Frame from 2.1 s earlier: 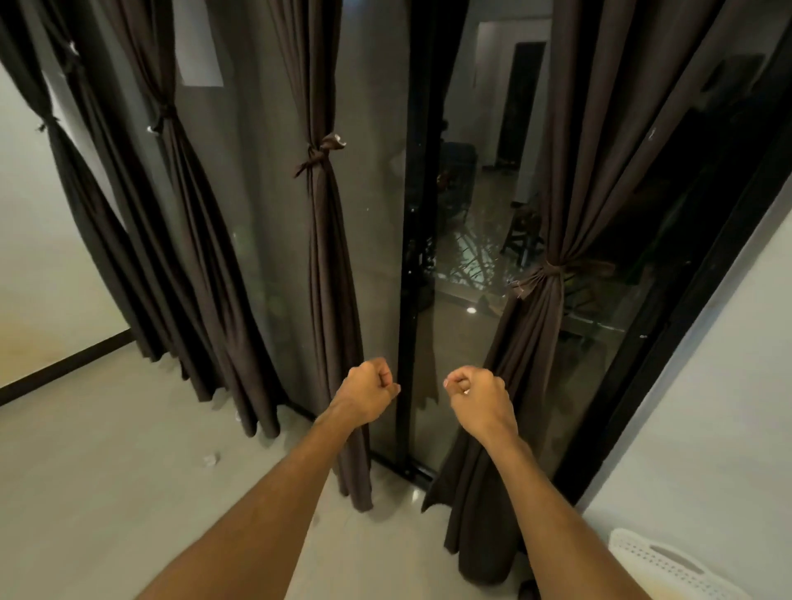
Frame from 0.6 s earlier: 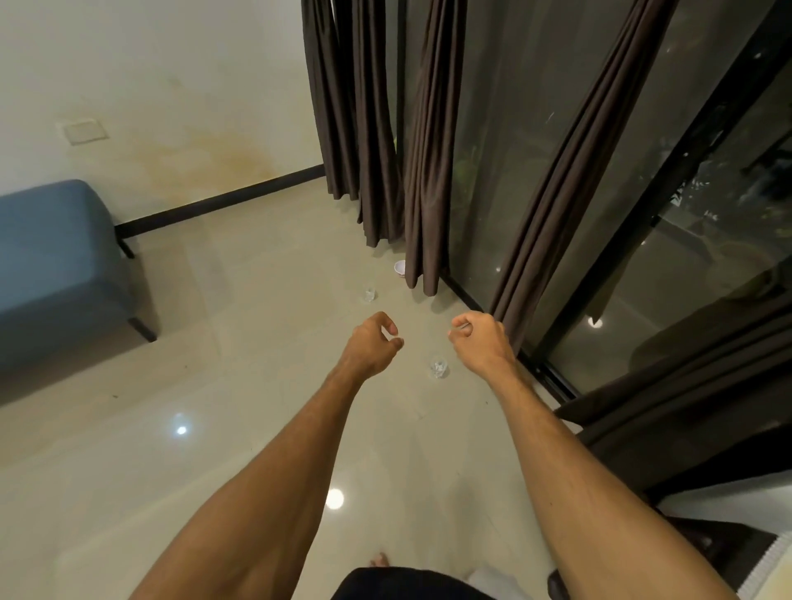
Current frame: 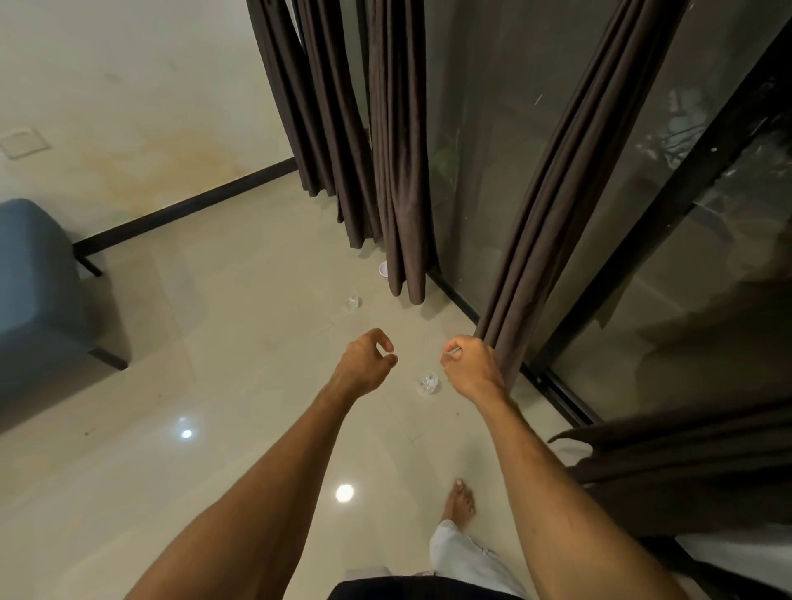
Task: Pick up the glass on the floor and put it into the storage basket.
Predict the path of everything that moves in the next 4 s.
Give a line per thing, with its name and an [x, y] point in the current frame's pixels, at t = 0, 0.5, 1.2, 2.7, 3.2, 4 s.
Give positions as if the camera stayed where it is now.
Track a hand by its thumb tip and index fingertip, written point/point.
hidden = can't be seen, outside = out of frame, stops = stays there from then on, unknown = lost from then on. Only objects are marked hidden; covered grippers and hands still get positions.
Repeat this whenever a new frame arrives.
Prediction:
clear cut-glass cup: [428, 384] [428, 384] [428, 384] [442, 287] [445, 269] [527, 368]
left hand: [393, 350]/[389, 347] [409, 333]/[406, 331] [415, 385]/[415, 372] [441, 304]/[441, 277] [443, 291]/[446, 258] [508, 405]/[540, 372]
right hand: [451, 352]/[444, 349] [446, 342]/[441, 342] [436, 386]/[438, 374] [436, 311]/[442, 280] [442, 296]/[448, 263] [512, 399]/[536, 375]

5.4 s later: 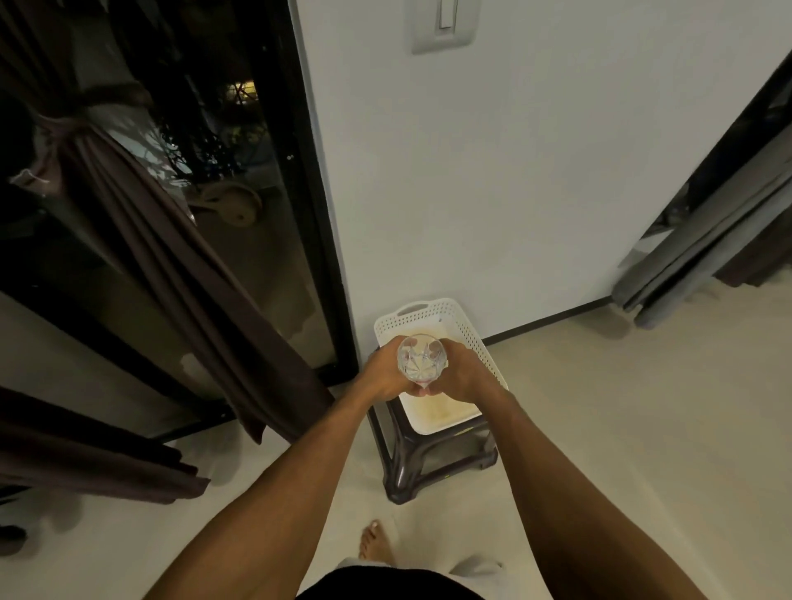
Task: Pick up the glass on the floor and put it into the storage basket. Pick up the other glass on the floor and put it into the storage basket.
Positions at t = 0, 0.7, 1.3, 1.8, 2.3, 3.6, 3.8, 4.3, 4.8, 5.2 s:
clear cut-glass cup: [422, 360] [436, 318] [415, 324] [405, 332] [401, 333] [401, 333] [401, 333] hidden hidden hidden
left hand: [431, 392]/[418, 343] [456, 333]/[432, 307] [421, 337]/[407, 324] [405, 335]/[397, 328] [407, 345]/[379, 321] [298, 475]/[256, 475] [220, 576]/[168, 586] outside outside outside
right hand: [419, 389]/[425, 352] [442, 336]/[435, 311] [427, 344]/[417, 324] [412, 345]/[408, 330] [417, 343]/[417, 316] [317, 427]/[293, 396] [236, 523]/[204, 486] outside outside outside

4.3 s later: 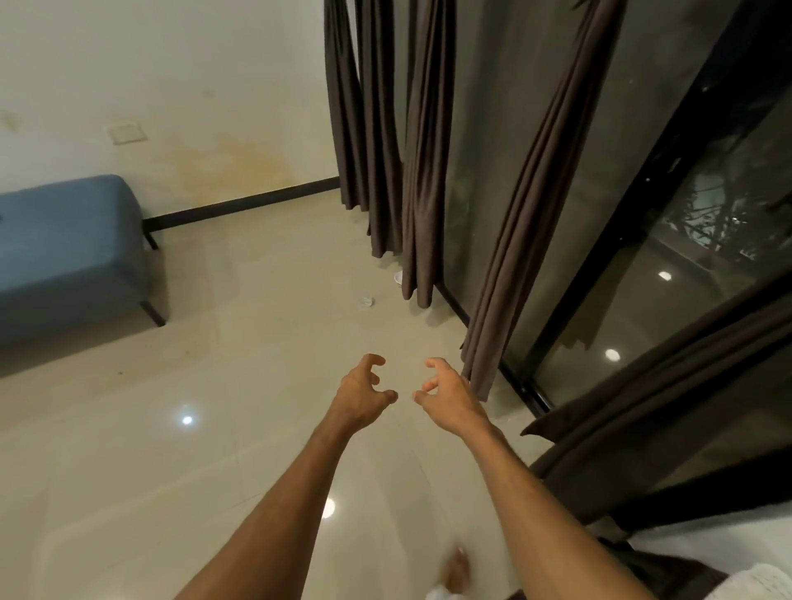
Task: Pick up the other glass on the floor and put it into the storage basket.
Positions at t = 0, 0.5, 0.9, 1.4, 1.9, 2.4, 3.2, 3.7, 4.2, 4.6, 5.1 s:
clear cut-glass cup: [368, 302] [368, 302] [368, 302] [368, 302] [368, 302] [368, 302] [366, 304] [364, 288] [349, 206] [344, 167] [335, 149]
left hand: [396, 392]/[383, 362] [368, 289]/[355, 273] [345, 243]/[334, 230] [327, 200]/[321, 188] [341, 197]/[336, 188] [343, 246]/[341, 234] [362, 303]/[360, 292] [362, 283]/[362, 276] [346, 194]/[344, 188] [342, 158]/[339, 147] [336, 143]/[329, 128]
right hand: [414, 391]/[426, 360] [386, 289]/[391, 269] [361, 241]/[363, 227] [351, 200]/[357, 190] [366, 193]/[368, 184] [370, 245]/[369, 236] [369, 300]/[370, 287] [364, 284]/[364, 275] [352, 199]/[348, 189] [345, 162]/[341, 148] [339, 146]/[334, 131]

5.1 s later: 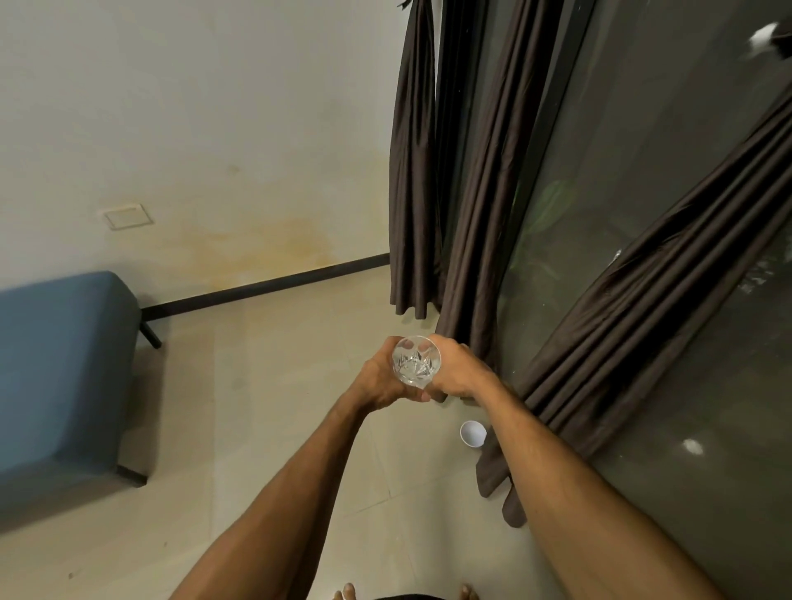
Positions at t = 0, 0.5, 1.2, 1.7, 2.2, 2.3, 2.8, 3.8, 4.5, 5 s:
clear cut-glass cup: [416, 361] [416, 382] [529, 540] outside outside outside hidden hidden hidden hidden
left hand: [428, 399]/[411, 348] [415, 416]/[419, 365] outside/[543, 536] outside outside outside unknown
right hand: [430, 395]/[419, 347] [412, 417]/[425, 372] [515, 582]/[530, 528] outside outside outside unknown

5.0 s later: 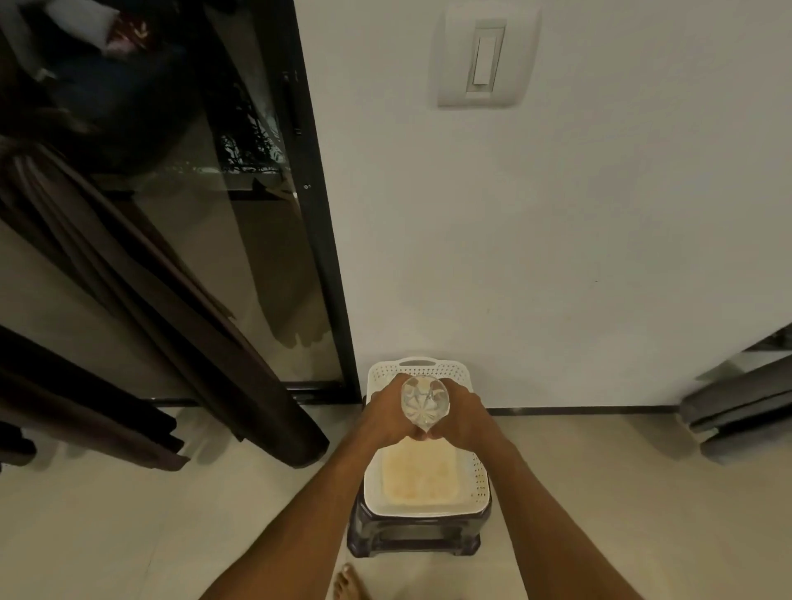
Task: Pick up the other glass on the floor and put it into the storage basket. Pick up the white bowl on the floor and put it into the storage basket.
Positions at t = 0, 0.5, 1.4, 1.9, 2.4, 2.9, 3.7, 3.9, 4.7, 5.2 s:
clear cut-glass cup: [424, 402] [433, 396] [441, 387] [438, 387] [438, 387] [438, 387] hidden hidden hidden hidden
left hand: [432, 432]/[425, 388] [435, 424]/[426, 393] [446, 407]/[431, 384] [448, 432]/[423, 402] [417, 404]/[393, 359] [333, 447]/[292, 409] outside outside outside outside
right hand: [424, 430]/[430, 390] [430, 431]/[434, 407] [443, 400]/[442, 384] [451, 421]/[459, 387] [434, 402]/[433, 358] [359, 435]/[349, 387] outside outside outside outside

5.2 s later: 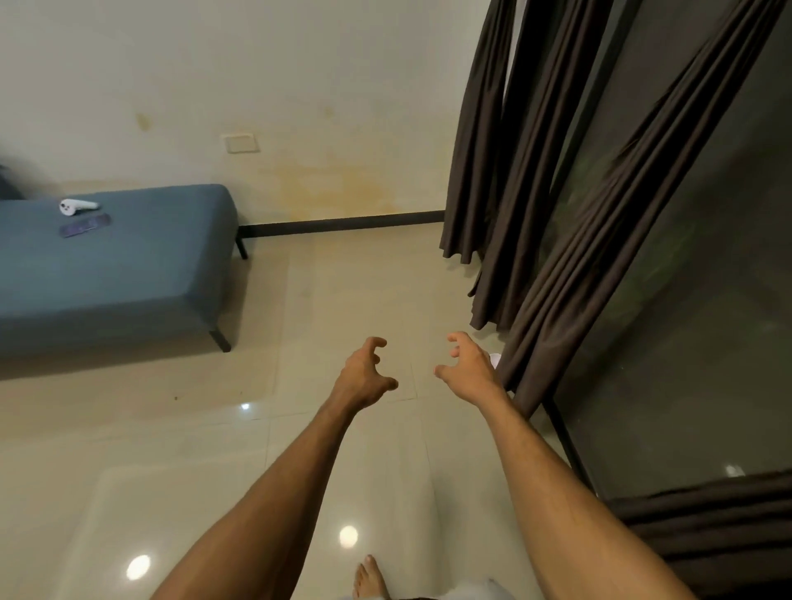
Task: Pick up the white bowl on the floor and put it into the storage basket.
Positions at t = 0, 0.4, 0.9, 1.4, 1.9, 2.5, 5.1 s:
small white bowl: [495, 360] [495, 360] [495, 360] [495, 360] [495, 360] [495, 360] [548, 200]
left hand: [397, 380]/[383, 341] [423, 290]/[416, 262] [470, 229]/[471, 209] [486, 222]/[502, 209] [494, 240]/[510, 227] [484, 302]/[503, 295] [521, 214]/[560, 203]
right hand: [435, 364]/[448, 335] [450, 288]/[465, 269] [492, 229]/[510, 218] [512, 237]/[537, 237] [515, 257]/[537, 257] [495, 320]/[515, 319] [524, 210]/[559, 199]

